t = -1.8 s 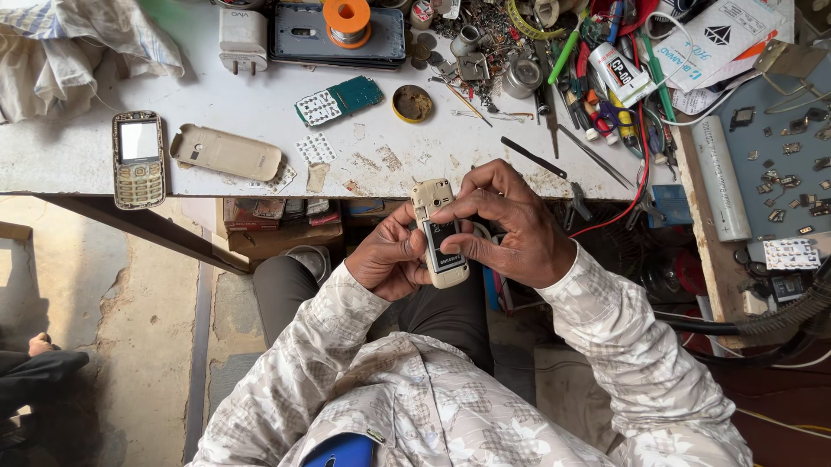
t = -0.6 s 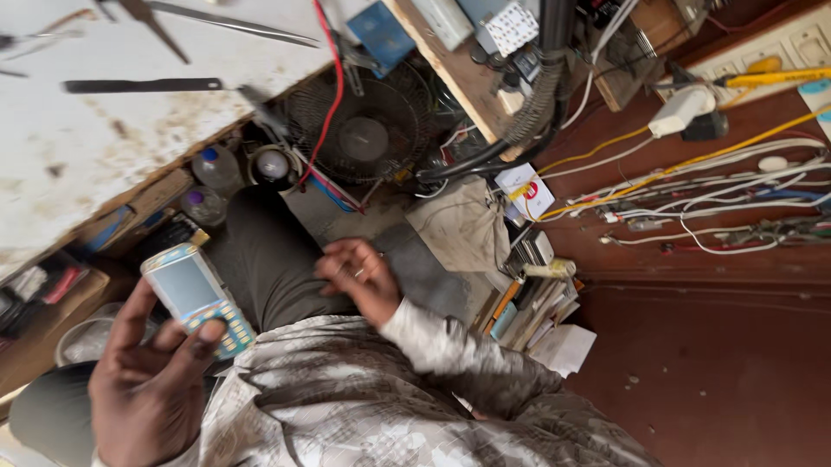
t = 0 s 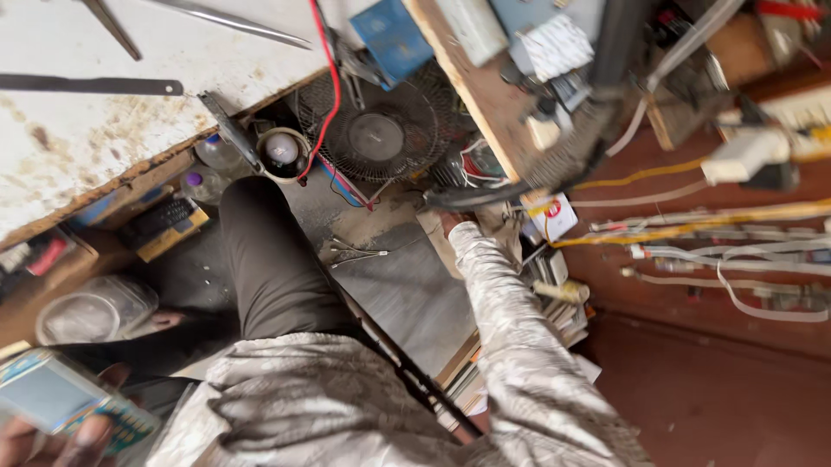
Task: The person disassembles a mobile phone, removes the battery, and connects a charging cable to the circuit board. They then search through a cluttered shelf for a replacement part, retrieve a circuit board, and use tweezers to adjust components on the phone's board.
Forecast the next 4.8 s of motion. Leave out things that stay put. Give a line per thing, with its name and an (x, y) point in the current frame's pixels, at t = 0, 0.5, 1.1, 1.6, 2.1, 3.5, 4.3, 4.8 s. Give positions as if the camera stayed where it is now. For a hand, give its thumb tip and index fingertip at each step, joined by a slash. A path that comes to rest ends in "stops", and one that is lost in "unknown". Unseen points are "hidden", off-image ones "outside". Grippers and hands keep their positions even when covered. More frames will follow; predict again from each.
teal phone circuit board with screen: (71, 405) (118, 421) (189, 320) (213, 320) (208, 321) (212, 270) (241, 190) (244, 207)
white charging cable: hidden hidden (363, 237) (344, 235) (348, 232) (310, 228) (366, 179) (358, 176)
left hand: (103, 414)/(85, 387) (142, 438)/(117, 400) (177, 319)/(197, 297) (194, 312)/(222, 295) (196, 318)/(216, 294) (211, 305)/(172, 215) (245, 226)/(202, 137) (234, 248)/(222, 178)
right hand: (441, 218)/(434, 200) (423, 227)/(422, 223) (271, 308)/(267, 286) (235, 310)/(232, 286) (237, 314)/(236, 288) (261, 275)/(300, 219) (271, 238)/(274, 220) (265, 248)/(272, 234)

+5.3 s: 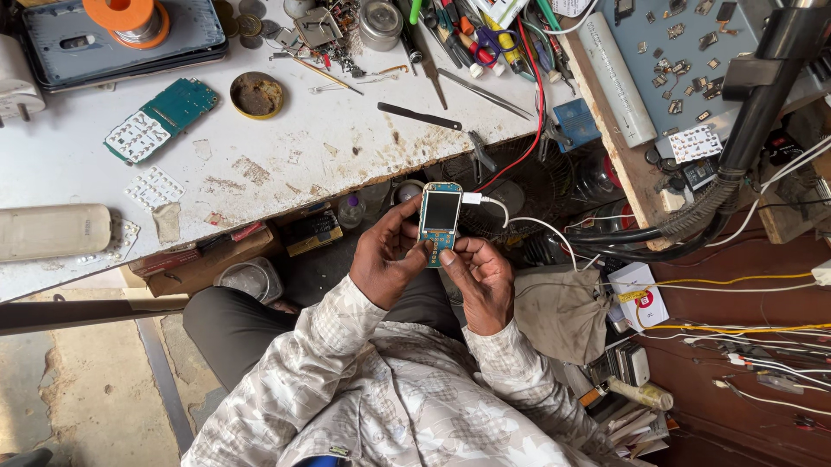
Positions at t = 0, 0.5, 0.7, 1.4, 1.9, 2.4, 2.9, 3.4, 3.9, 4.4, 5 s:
teal phone circuit board with screen: (439, 224) (439, 228) (440, 229) (441, 234) (437, 235) (440, 237) (450, 224) (475, 223) (463, 225) (465, 215) (458, 212)
white charging cable: (526, 219) (527, 220) (526, 219) (528, 220) (524, 218) (551, 235) (509, 229) (532, 203) (522, 199) (516, 236) (512, 230)
left hand: (431, 246)/(427, 196) (429, 252)/(429, 209) (428, 255)/(428, 210) (431, 258)/(434, 223) (429, 257)/(416, 201) (432, 259)/(413, 199) (441, 247)/(421, 181) (467, 234)/(456, 205) (456, 231)/(441, 205) (461, 224)/(445, 200) (451, 221)/(436, 198)
right hand: (447, 256)/(448, 248) (442, 259)/(438, 248) (443, 261)/(440, 251) (447, 264)/(443, 257) (460, 256)/(491, 225) (446, 246)/(462, 202) (477, 221)/(476, 196) (515, 199)/(506, 184) (499, 207)/(489, 205) (500, 184)/(487, 170) (500, 174)/(479, 152)

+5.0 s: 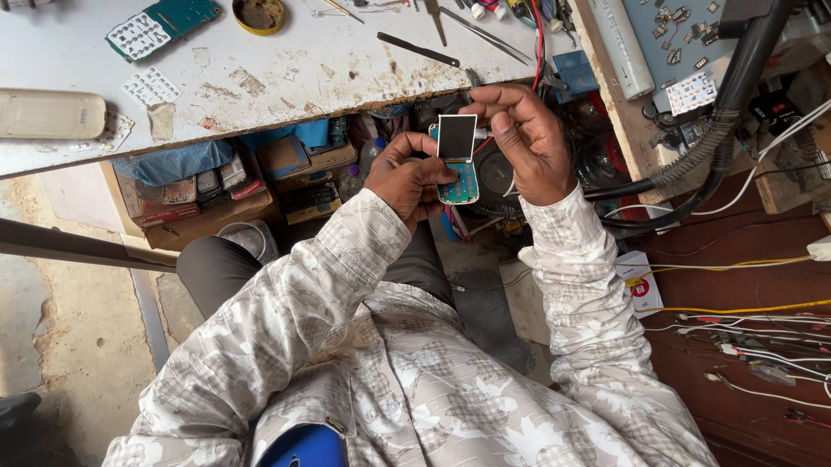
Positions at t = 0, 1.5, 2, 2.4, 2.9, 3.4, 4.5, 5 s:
teal phone circuit board with screen: (456, 161) (465, 164) (463, 161) (462, 163) (465, 151) (494, 124) (496, 94) (495, 88)
white charging cable: (509, 185) (511, 140) (513, 191) (510, 144) (527, 167) (542, 179) (541, 156) (542, 157)
left hand: (448, 174)/(435, 150) (454, 175)/(441, 153) (454, 172)/(440, 152) (454, 172)/(442, 153) (458, 160)/(443, 141) (483, 134)/(471, 114) (485, 105)/(471, 82) (485, 99)/(469, 78)
right hand: (498, 116)/(479, 97) (457, 135)/(469, 117) (476, 138)/(468, 109) (454, 155)/(461, 125) (627, 88)/(549, 80) (654, 28)/(526, 49) (623, 37)/(506, 23) (603, 46)/(506, 6)

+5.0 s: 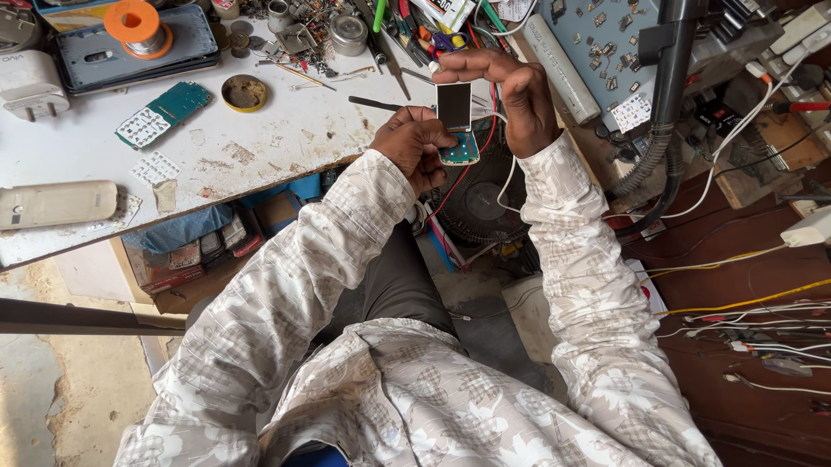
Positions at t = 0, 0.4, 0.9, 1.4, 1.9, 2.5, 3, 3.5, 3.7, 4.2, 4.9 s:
teal phone circuit board with screen: (456, 127) (453, 126) (452, 127) (453, 121) (438, 131) (411, 143) (412, 141) (421, 141) (423, 139) (430, 137) (433, 140)
white charging cable: (508, 182) (506, 181) (503, 180) (504, 177) (494, 176) hidden hidden (488, 177) (489, 180) (492, 190) (491, 189)
left hand: (449, 138)/(432, 122) (447, 137)/(430, 120) (445, 135)/(428, 120) (446, 130)/(427, 112) (431, 141)/(414, 125) (407, 152)/(383, 144) (408, 151)/(387, 143) (416, 148)/(397, 138) (418, 147)/(400, 135) (425, 148)/(407, 134) (427, 150)/(412, 136)
right hand: (527, 86)/(449, 61) (522, 82)/(449, 59) (515, 81)/(447, 53) (517, 81)/(452, 42) (511, 96)/(435, 57) (462, 108)/(386, 77) (467, 109)/(388, 74) (572, 131)/(496, 62) (538, 249)/(461, 232) (397, 328)/(391, 304) (398, 327)/(392, 305)

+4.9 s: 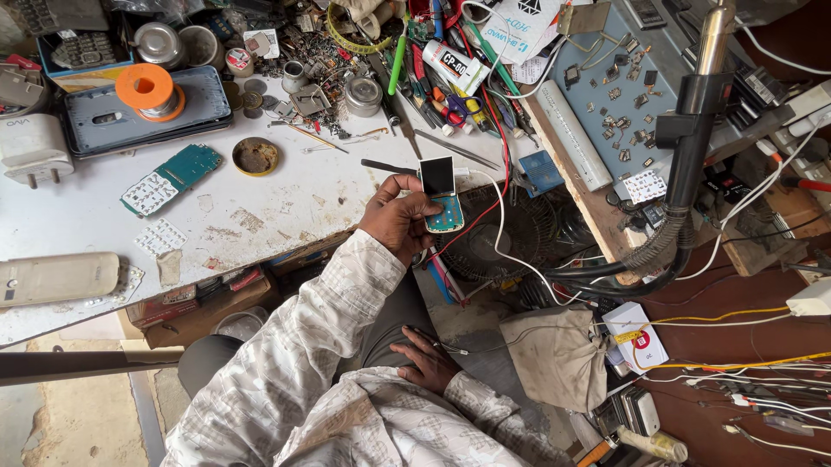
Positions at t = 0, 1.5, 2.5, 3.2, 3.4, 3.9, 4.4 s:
teal phone circuit board with screen: (441, 195) (444, 197) (446, 214) (459, 272) (453, 289) (421, 348) (416, 339)
white charging cable: (499, 246) (499, 250) (502, 256) (519, 258) (512, 272) (524, 304) (514, 309)
left hand: (434, 205)/(420, 189) (438, 205)/(423, 190) (436, 223)/(426, 204) (450, 285)/(442, 259) (442, 304)/(437, 277) (407, 368)/(413, 338) (400, 358)/(409, 328)
right hand: (396, 370)/(390, 344) (396, 370)/(391, 344) (419, 339)/(415, 321) (488, 255)/(496, 233) (481, 271)/(484, 252) (455, 333)/(458, 316) (463, 331)/(466, 320)

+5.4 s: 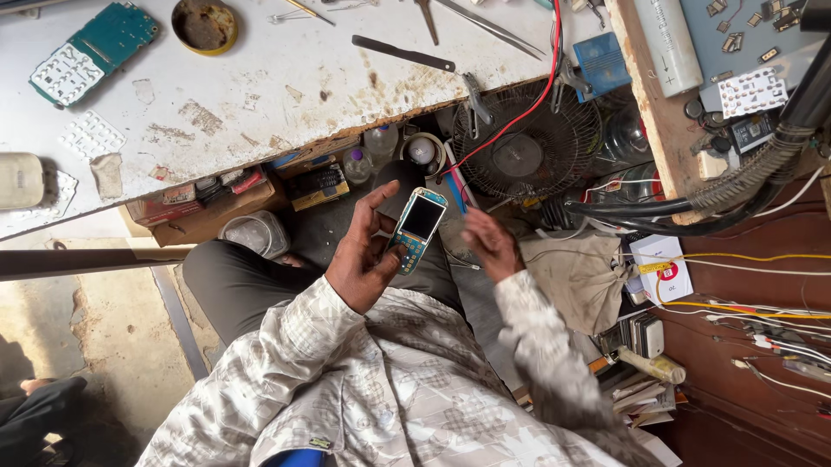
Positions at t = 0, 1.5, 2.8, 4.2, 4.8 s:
teal phone circuit board with screen: (415, 231) (243, 201) (70, 124) (197, 81) (191, 81)
beige phone inner frame: hidden (231, 200) (112, 32) outside outside
left hand: (396, 256)/(391, 188) (218, 208)/(238, 181) (52, 147)/(42, 108) (224, 129)/(96, 52) (222, 131)/(82, 50)
right hand: (462, 236)/(465, 216) (281, 235)/(274, 205) (184, 89)/(192, 71) (226, 66)/outside (218, 79)/(227, 4)

